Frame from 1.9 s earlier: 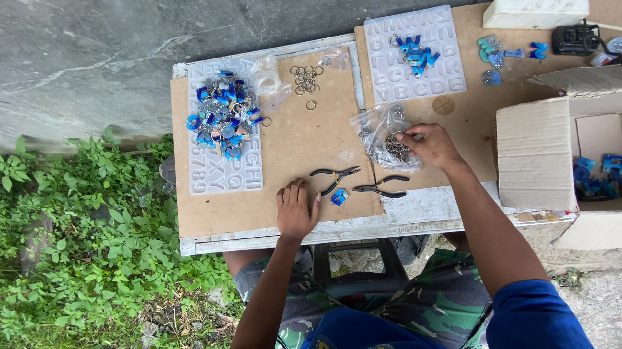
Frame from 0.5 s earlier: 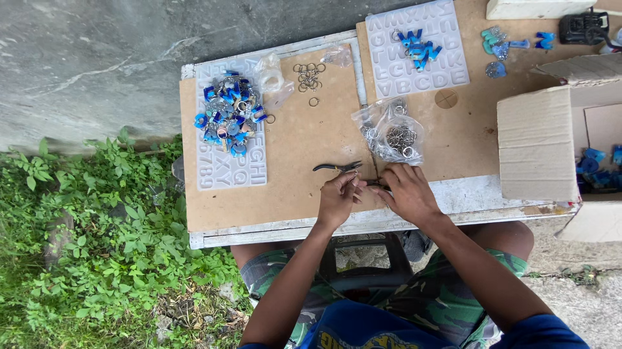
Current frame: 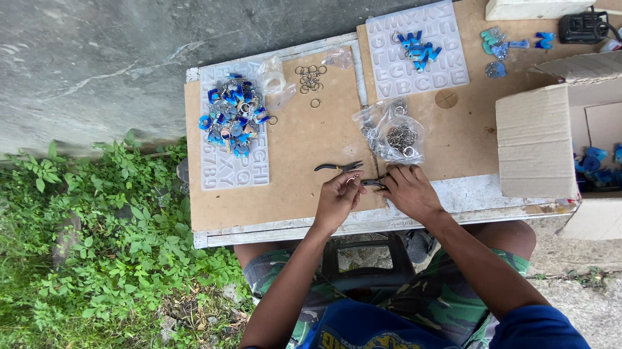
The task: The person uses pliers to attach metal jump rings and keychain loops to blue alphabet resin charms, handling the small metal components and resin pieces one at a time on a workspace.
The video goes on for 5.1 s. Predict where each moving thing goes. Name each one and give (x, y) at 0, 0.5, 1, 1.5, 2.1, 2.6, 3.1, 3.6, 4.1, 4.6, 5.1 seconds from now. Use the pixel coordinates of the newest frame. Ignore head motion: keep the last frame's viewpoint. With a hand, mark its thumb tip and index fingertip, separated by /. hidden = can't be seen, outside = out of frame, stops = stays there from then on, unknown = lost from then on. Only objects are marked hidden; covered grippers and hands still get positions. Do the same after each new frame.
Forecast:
black-handled needle-nose pliers: (376, 182) (381, 177) (394, 167) (380, 177) (374, 185) (372, 183) (373, 182) (377, 182) (378, 181) stops
metal keyring with chain and jump ring: (352, 179) (347, 175) (343, 171) (340, 169) (337, 169) (339, 168) (339, 169) (342, 169) hidden hidden hidden
left hand: (356, 181)/(363, 174) (341, 186)/(353, 181) (345, 164)/(351, 159) (354, 168)/(348, 159) (349, 160)/(336, 160) (352, 160)/(335, 164) (351, 160)/(335, 163) (354, 160)/(335, 163) (356, 163)/(366, 154) (364, 170)/(368, 162) (361, 170)/(371, 170)
right hand: (379, 190)/(390, 180) (377, 183)/(395, 181) (397, 170)/(401, 194) (381, 180)/(374, 197) (369, 188)/(362, 196) (371, 184)/(367, 201) (372, 184)/(366, 198) (376, 182)/(372, 200) (379, 181)/(375, 200) (384, 182)/(376, 200) (382, 186)/(375, 203)

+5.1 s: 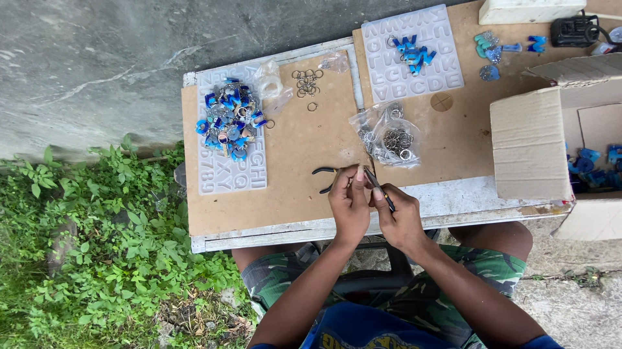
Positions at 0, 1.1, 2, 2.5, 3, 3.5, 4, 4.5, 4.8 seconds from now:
black-handled needle-nose pliers: (378, 187) (378, 178) (382, 177) (377, 181) (376, 181) (376, 180) (382, 175) (382, 177) (387, 171)
left hand: (358, 173)/(367, 173) (347, 170)/(358, 170) (361, 167)/(358, 158) (346, 165)/(357, 172) (347, 166)/(356, 169) (347, 166)/(358, 171) (351, 164)/(361, 165) (353, 165)/(364, 165) (352, 174)/(337, 165)
right hand: (379, 189)/(372, 206) (379, 183)/(382, 189) (381, 184)/(390, 190) (376, 189)/(381, 194) (375, 190)/(378, 195) (376, 189)/(383, 194) (383, 182)/(394, 187) (385, 183)/(394, 187) (390, 179)/(401, 188)

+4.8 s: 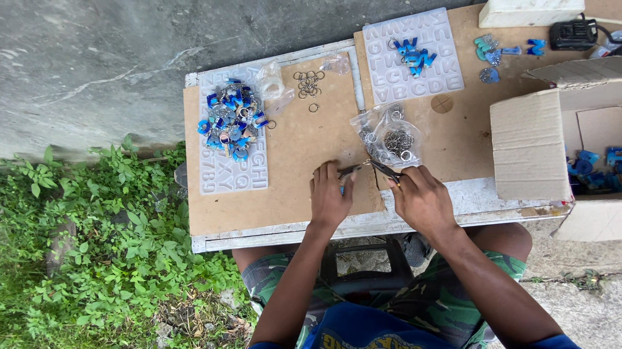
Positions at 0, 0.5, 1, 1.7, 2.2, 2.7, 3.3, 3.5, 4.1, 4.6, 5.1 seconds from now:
black-handled needle-nose pliers: (343, 172) (342, 178) (332, 162) (346, 171) (349, 177) (346, 174) (344, 175) (343, 175) (343, 175) (344, 175) (337, 173)
left hand: (353, 174)/(339, 165) (342, 183)/(333, 176) (340, 184)/(315, 165) (335, 176)/(338, 181) (337, 177)/(340, 193) (335, 176)/(337, 187) (336, 179)/(335, 187) (336, 179)/(336, 187) (335, 179)/(335, 189) (337, 180)/(336, 189) (328, 176)/(329, 190)

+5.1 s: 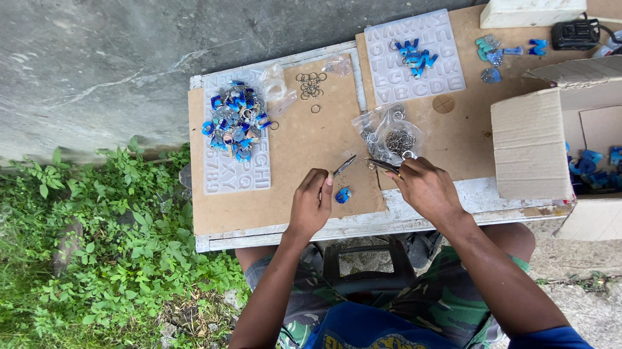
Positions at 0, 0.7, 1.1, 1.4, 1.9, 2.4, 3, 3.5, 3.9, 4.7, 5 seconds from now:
black-handled needle-nose pliers: (336, 172) (338, 176) (339, 175) (337, 175) (339, 177) (350, 182) (325, 168) stops
black-handled needle-nose pliers: (391, 168) (387, 167) (388, 168) (387, 168) (390, 169) (394, 166) (398, 164) (403, 163) (400, 164) (383, 178) (385, 178)
blue resin letter charm: (342, 196) (342, 196) (342, 196) (342, 196) (342, 196) (342, 196) (342, 196) (347, 197) (341, 184) (342, 165) (345, 165)
metal keyring with chain and jump ring: (369, 165) (364, 166) (364, 165) (364, 166) (365, 167) (371, 163) hidden hidden hidden (357, 168) (359, 166)
left hand: (328, 176)/(330, 190) (333, 178)/(330, 193) (333, 178)/(329, 192) (332, 177)/(329, 192) (336, 179)/(333, 193) (340, 180)/(348, 196) (325, 177)/(319, 178) (356, 207)/(350, 182) (341, 177)/(335, 176) (350, 163)/(351, 157) (353, 165)/(354, 159)
right hand: (391, 174)/(406, 179) (388, 174)/(404, 180) (388, 174)/(404, 180) (388, 174)/(405, 181) (391, 176)/(407, 182) (404, 166)/(411, 175) (401, 165)/(412, 173) (406, 167)/(417, 174) (402, 168)/(413, 176) (379, 179)/(387, 201) (380, 178)/(387, 202)

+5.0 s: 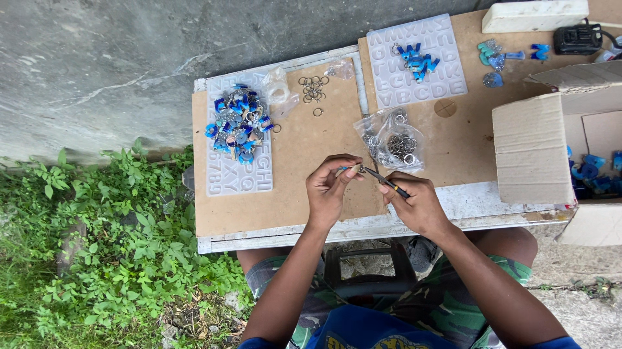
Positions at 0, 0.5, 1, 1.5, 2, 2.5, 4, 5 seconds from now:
black-handled needle-nose pliers: (328, 171) (328, 171) (328, 171) (335, 167) (349, 164) (360, 171) (362, 179) (358, 172)
black-handled needle-nose pliers: (386, 181) (391, 170) (399, 162) (403, 158) (397, 163) (395, 164) (397, 166) (397, 171)
blue resin letter charm: (346, 169) (364, 170) hidden hidden hidden hidden hidden (377, 161)
metal keyring with chain and jump ring: (361, 170) (367, 163) (370, 163) (372, 163) (375, 163) hidden hidden hidden
left hand: (355, 168)/(355, 162) (366, 180)/(361, 170) (346, 181)/(321, 165) (334, 176)/(326, 179) (338, 170)/(346, 178) (350, 176)/(346, 191) (354, 181)/(349, 194) (353, 183)/(347, 193)
right hand: (381, 182)/(389, 205) (392, 176)/(403, 187) (404, 165)/(417, 174) (409, 161)/(422, 170) (400, 167)/(412, 175) (396, 168)/(409, 175) (399, 171)/(411, 180) (393, 173)/(399, 202)

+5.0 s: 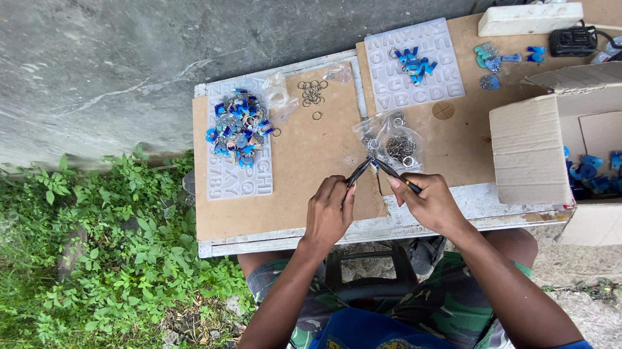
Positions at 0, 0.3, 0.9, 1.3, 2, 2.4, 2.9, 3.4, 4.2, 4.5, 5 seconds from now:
black-handled needle-nose pliers: (354, 176) (347, 175) (350, 173) (352, 172) (354, 171) (353, 170) (366, 173) (337, 180) (351, 169) (342, 163) (351, 165)
black-handled needle-nose pliers: (396, 174) (395, 172) (386, 175) (386, 172) (381, 171) (382, 172) (376, 174) (388, 163) (381, 180) (380, 180) (401, 169)
blue resin letter charm: (374, 165) (367, 161) (369, 159) (370, 158) hidden hidden (356, 165) (358, 167) (362, 172) (360, 169) (370, 174)
left hand: (352, 187)/(347, 196) (345, 183)/(345, 194) (350, 183)/(344, 192) (352, 182)/(345, 191) (354, 182)/(347, 190) (354, 180)/(347, 189) (369, 185)/(361, 193) (350, 183)/(342, 190) (367, 172)/(367, 160) (361, 171)/(361, 159) (363, 180)/(369, 170)
right hand: (392, 176)/(398, 205) (391, 174)/(397, 188) (379, 174)/(388, 199) (379, 173)/(373, 191) (377, 177)/(371, 198) (379, 174)/(375, 200) (378, 177)/(379, 204) (387, 167)/(395, 186) (385, 186)/(388, 211) (383, 186)/(376, 208) (381, 177)/(378, 166)

